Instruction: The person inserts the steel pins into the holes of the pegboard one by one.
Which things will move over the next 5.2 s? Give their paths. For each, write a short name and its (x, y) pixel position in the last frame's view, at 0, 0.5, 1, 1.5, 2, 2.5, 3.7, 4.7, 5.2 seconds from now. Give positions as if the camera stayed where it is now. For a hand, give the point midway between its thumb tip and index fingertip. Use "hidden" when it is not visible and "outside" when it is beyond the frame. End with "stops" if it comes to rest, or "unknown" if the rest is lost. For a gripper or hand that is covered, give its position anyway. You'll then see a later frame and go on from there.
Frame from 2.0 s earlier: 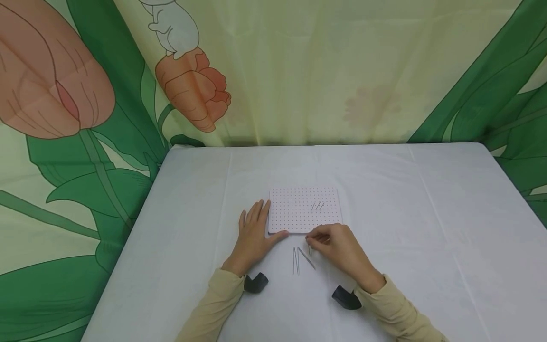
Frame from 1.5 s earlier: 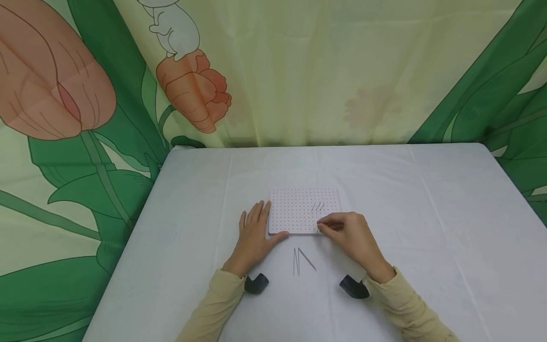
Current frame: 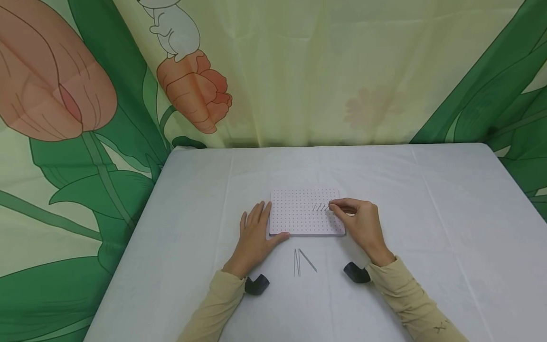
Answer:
right hand: (335, 206) (336, 206) (332, 207) (335, 210) (329, 222) (319, 238) (308, 261) stops

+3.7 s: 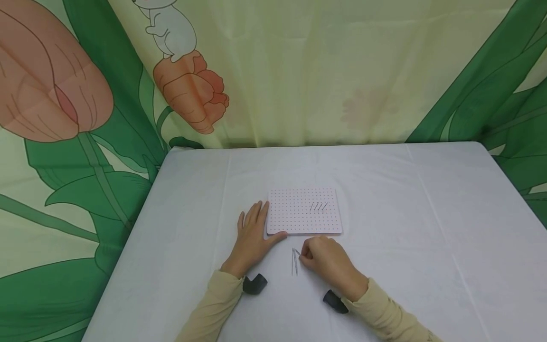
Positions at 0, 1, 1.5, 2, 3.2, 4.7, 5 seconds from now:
steel pin: (299, 254) (299, 252) (299, 250) (300, 245) (305, 238) (331, 208) (331, 208)
right hand: (305, 260) (310, 260) (307, 257) (307, 251) (308, 238) (337, 209) (338, 207)

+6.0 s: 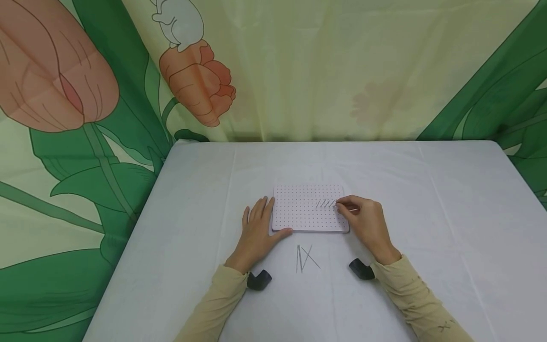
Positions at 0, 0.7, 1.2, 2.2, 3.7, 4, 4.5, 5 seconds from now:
right hand: (341, 206) (343, 207) (341, 215) (315, 246) (313, 256) (314, 255) (320, 257) (319, 256)

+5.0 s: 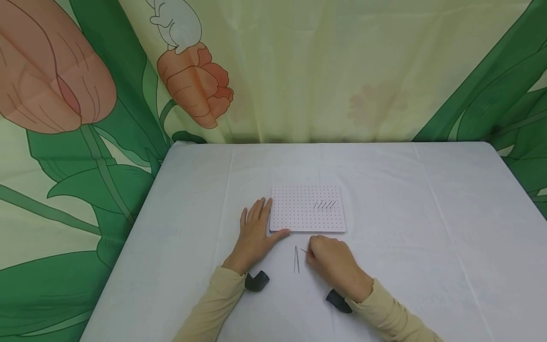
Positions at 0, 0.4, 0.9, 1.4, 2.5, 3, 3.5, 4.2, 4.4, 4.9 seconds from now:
steel pin: (305, 251) (305, 244) (304, 246) (313, 231) (318, 211) stops
right hand: (317, 256) (313, 251) (309, 245) (317, 232) (322, 212) (320, 210) (322, 212) (323, 223) (320, 228) (313, 245)

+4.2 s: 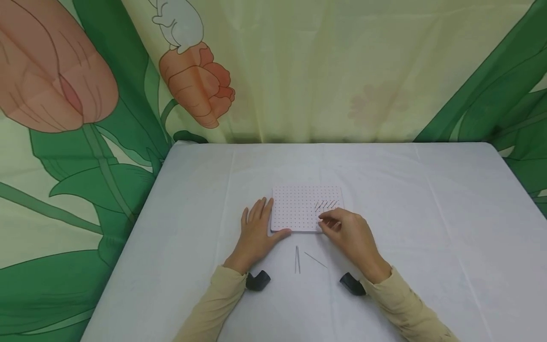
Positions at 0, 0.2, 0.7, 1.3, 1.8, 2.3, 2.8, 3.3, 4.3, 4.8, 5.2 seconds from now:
steel pin: (315, 259) (315, 259) (315, 259) (310, 256) (309, 257) (309, 258) (308, 257) (305, 251) (313, 243) (320, 228) (322, 219)
right hand: (324, 223) (321, 228) (314, 245) (315, 259) (319, 260) (319, 259) (318, 257) (312, 255) (319, 241) (325, 228) (328, 218)

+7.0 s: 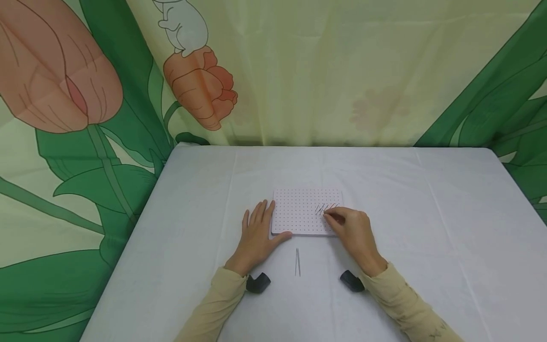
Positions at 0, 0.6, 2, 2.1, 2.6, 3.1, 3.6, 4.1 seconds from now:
right hand: (329, 217) (318, 236) (304, 259) (304, 259) (305, 259) (308, 260) (315, 258) (313, 254)

